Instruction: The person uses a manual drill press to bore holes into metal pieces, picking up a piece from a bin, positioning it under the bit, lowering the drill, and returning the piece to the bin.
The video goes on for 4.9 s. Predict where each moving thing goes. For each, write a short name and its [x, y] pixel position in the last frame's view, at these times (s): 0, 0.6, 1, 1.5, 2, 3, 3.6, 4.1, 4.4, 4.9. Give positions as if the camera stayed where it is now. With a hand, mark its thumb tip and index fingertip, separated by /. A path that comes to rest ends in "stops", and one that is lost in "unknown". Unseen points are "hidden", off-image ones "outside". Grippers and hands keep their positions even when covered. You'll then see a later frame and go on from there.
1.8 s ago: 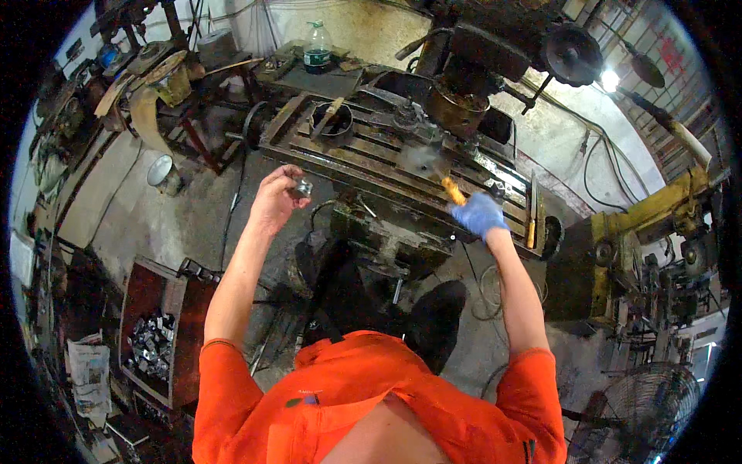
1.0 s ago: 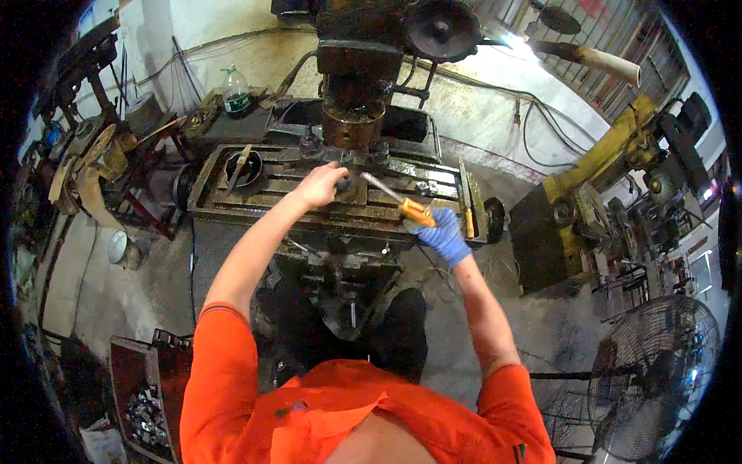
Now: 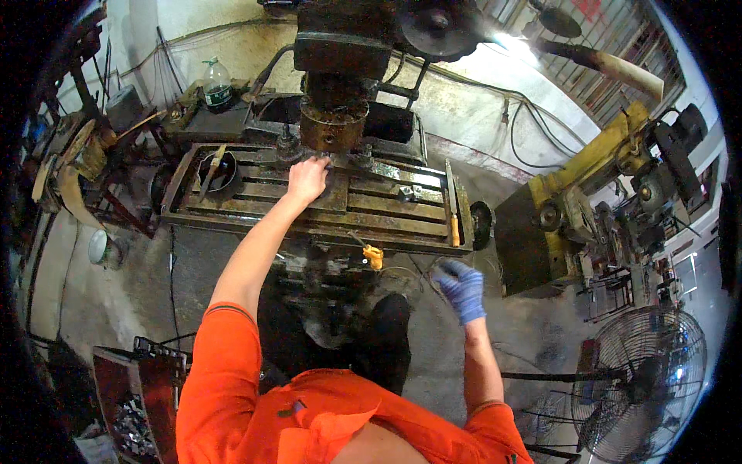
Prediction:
oil brush: [212, 171] [212, 171] [212, 171] [212, 171] [211, 167] [310, 167] [241, 164] [210, 169] stops
drill press feed lever with pipe handle: [603, 63] [571, 110] [538, 149] [536, 147] [543, 142] [530, 158] [517, 167] [515, 163] [537, 158] [565, 152]
small metal piece: [328, 164] [324, 163] [326, 162] [311, 159] hidden hidden hidden hidden [113, 263] [134, 369]
left hand: [325, 172]/[323, 162] [325, 168]/[318, 158] [325, 168]/[314, 163] [307, 169]/[303, 156] [207, 194]/[204, 175] [298, 173]/[299, 166] [224, 178]/[225, 170] [206, 198]/[202, 179] [120, 269]/[111, 254] [141, 377]/[133, 370]
right hand: [437, 272]/[442, 262] [648, 162]/[621, 145] [597, 215]/[565, 212] [590, 206]/[563, 204] [597, 195]/[572, 186] [578, 215]/[552, 186] [553, 220]/[527, 209] [550, 218]/[531, 215] [569, 212]/[560, 187] [589, 185]/[586, 170]

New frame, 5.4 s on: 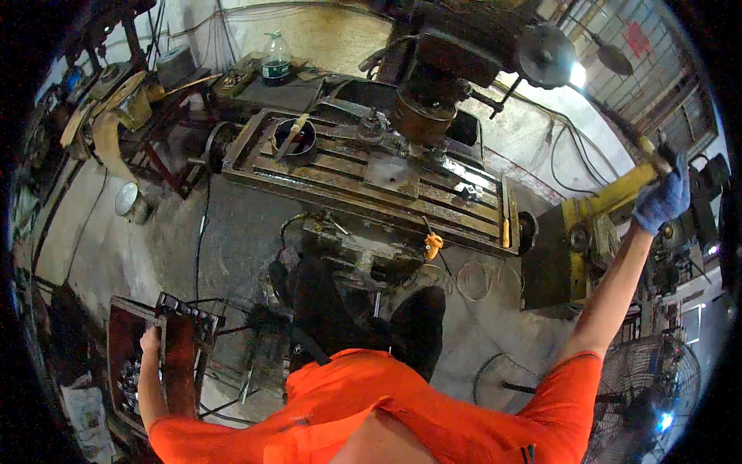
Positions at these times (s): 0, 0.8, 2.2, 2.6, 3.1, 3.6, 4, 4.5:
yellow air blow gun: [432, 244] [437, 245] [415, 231] [440, 256] [447, 230] [431, 243] stops
drill press feed lever with pipe handle: [635, 136] hidden [652, 116] [652, 116] [652, 116] [652, 116] [652, 116] [640, 130]
small metal piece: hidden [126, 323] [295, 226] [369, 205] [397, 171] [395, 162] [402, 153] [395, 149]
left hand: [159, 333]/[157, 332] [134, 327]/[126, 319] [286, 212]/[294, 209] [368, 191]/[370, 193] [386, 169]/[401, 159] [391, 167]/[393, 158] [400, 158]/[397, 149] [404, 159]/[399, 146]
right hand: [671, 167]/[671, 152] [427, 254]/[427, 250] [415, 250]/[433, 250] [436, 275]/[453, 273] [434, 239]/[438, 234] [429, 259]/[435, 256] [495, 257]/[496, 251] [689, 179]/[678, 156]

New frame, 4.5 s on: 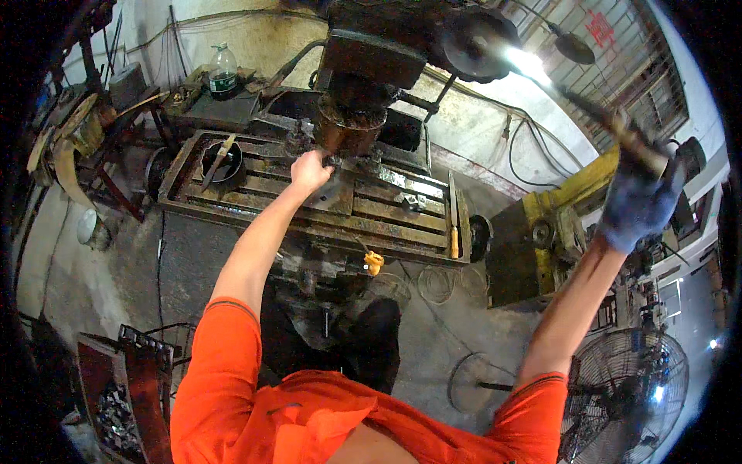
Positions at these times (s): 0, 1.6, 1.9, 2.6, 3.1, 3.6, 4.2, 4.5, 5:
oil brush: [218, 159] [218, 159] [233, 152] [324, 166] [338, 176] [337, 181] [336, 173] [332, 172] [331, 167]
drill press feed lever with pipe handle: [612, 123] [562, 187] [567, 180] [556, 188] [543, 193] [532, 198] [555, 194] [575, 188] [592, 150]
left hand: [340, 171]/[335, 157] [220, 171]/[213, 151] [226, 170]/[226, 163] [313, 173]/[314, 166] [312, 187]/[314, 180] [311, 190]/[313, 183] [308, 185]/[309, 176] [306, 183]/[308, 176] [307, 176]/[305, 167]
right hand: [675, 180]/[661, 152] [589, 230]/[574, 217] [598, 230]/[582, 212] [589, 241]/[568, 219] [572, 242]/[556, 217] [554, 244]/[544, 220] [566, 238]/[564, 216] [584, 229]/[578, 210] [630, 187]/[634, 169]

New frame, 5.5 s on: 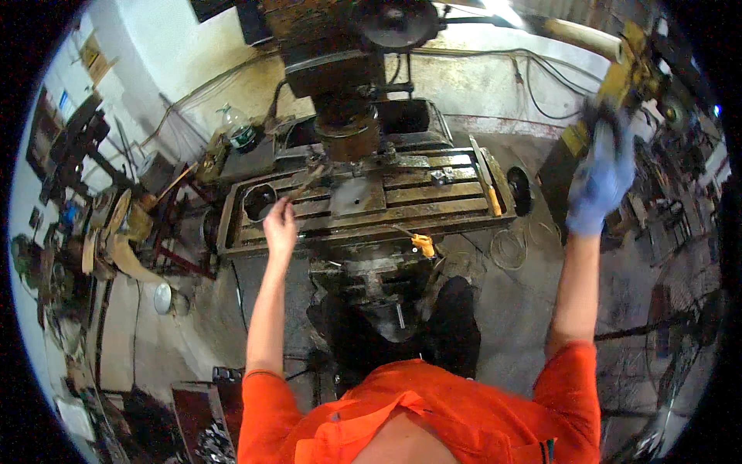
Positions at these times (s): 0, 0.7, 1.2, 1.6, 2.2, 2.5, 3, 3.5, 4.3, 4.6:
yellow air blow gun: [423, 245] [429, 239] [438, 219] [374, 183] [345, 301] [357, 296] [351, 305] [342, 337] [345, 330] [342, 338]
oil brush: [307, 183] [268, 198] stops
small metal piece: hidden hidden [241, 298] [260, 289] [297, 284] [304, 280] [295, 284] hidden hidden hidden
left hand: [292, 202]/[289, 195] [266, 222]/[256, 213] [248, 300]/[245, 293] [265, 293]/[261, 284] [302, 282]/[301, 275] [306, 270]/[309, 260] [299, 274]/[302, 266] [290, 280]/[293, 272] [284, 291]/[289, 292] [283, 293]/[288, 298]
right hand: [595, 128]/[602, 103] [426, 252]/[431, 248] [438, 238]/[451, 220] [389, 199]/[392, 196] [367, 321]/[378, 310] [372, 322]/[387, 311] [373, 325]/[386, 311] [361, 353]/[371, 333] [365, 344]/[376, 329] [363, 354]/[372, 336]

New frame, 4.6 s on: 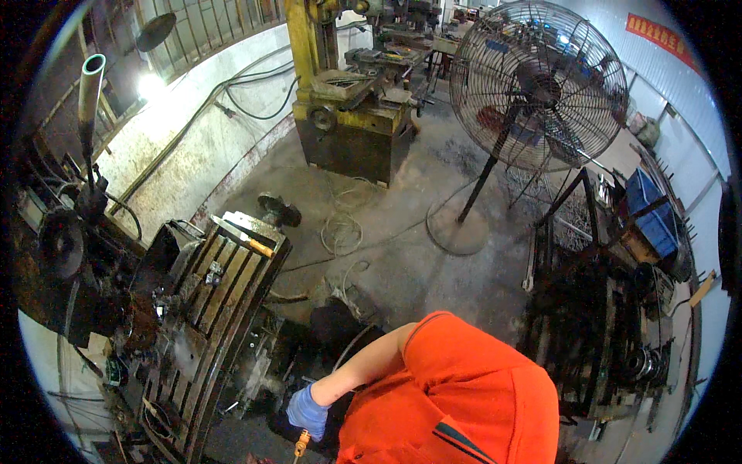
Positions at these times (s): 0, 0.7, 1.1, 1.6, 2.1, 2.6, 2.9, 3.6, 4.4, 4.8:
yellow air blow gun: [301, 443] [300, 442] [299, 438] [299, 433] [303, 442] [303, 439] [303, 440] [278, 413] [248, 386] [232, 317]
left hand: [248, 458]/[254, 456] [238, 446]/[242, 440] [237, 439]/[240, 434] [237, 438]/[239, 432] [236, 439]/[236, 434] [236, 438]/[235, 433] [236, 442]/[234, 438] [228, 442]/[220, 436] [234, 433]/[228, 428] [240, 431]/[230, 423]
right hand: [320, 439]/[311, 421] [318, 436]/[311, 418] [318, 435]/[311, 417] [321, 428]/[314, 411] [322, 436]/[313, 422] [323, 434]/[313, 419] [323, 433]/[315, 419] [300, 411]/[299, 396] [268, 387]/[269, 375] [241, 328]/[240, 316]

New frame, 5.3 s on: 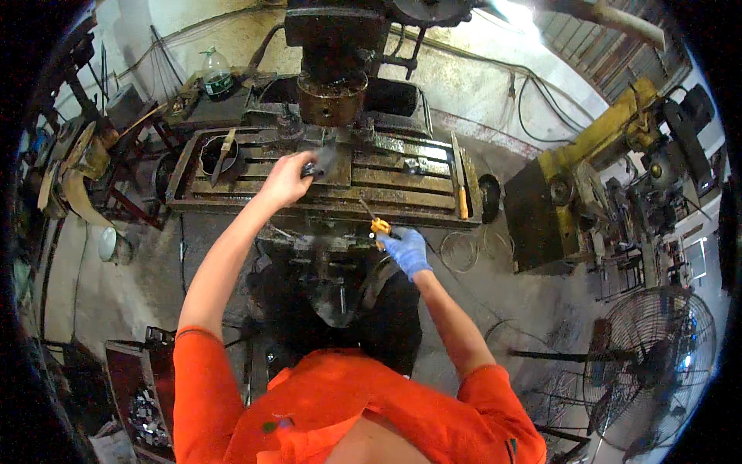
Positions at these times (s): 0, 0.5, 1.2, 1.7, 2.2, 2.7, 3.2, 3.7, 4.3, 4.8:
drill press feed lever with pipe handle: [603, 15] [603, 15] [603, 15] [603, 15] [603, 15] [603, 15] [603, 15] [582, 74] [551, 102] [553, 100]
small metal piece: [311, 169] [324, 147] [328, 144] [318, 156] [321, 151] [330, 141] [328, 138] stops
left hand: [309, 178]/[314, 161] [321, 157]/[322, 142] [318, 160]/[320, 145] [313, 158]/[309, 151] [318, 157]/[317, 148] [326, 150]/[327, 141] [329, 146]/[322, 134] [327, 146]/[313, 140] stops
right hand: [379, 238]/[388, 236] [423, 272]/[426, 270] [427, 274]/[428, 271] [427, 284]/[427, 280] [428, 290]/[429, 287] [430, 294]/[430, 292] [546, 184]/[549, 167] [659, 127]/[636, 100] [613, 163]/[580, 147] [606, 157]/[579, 131]

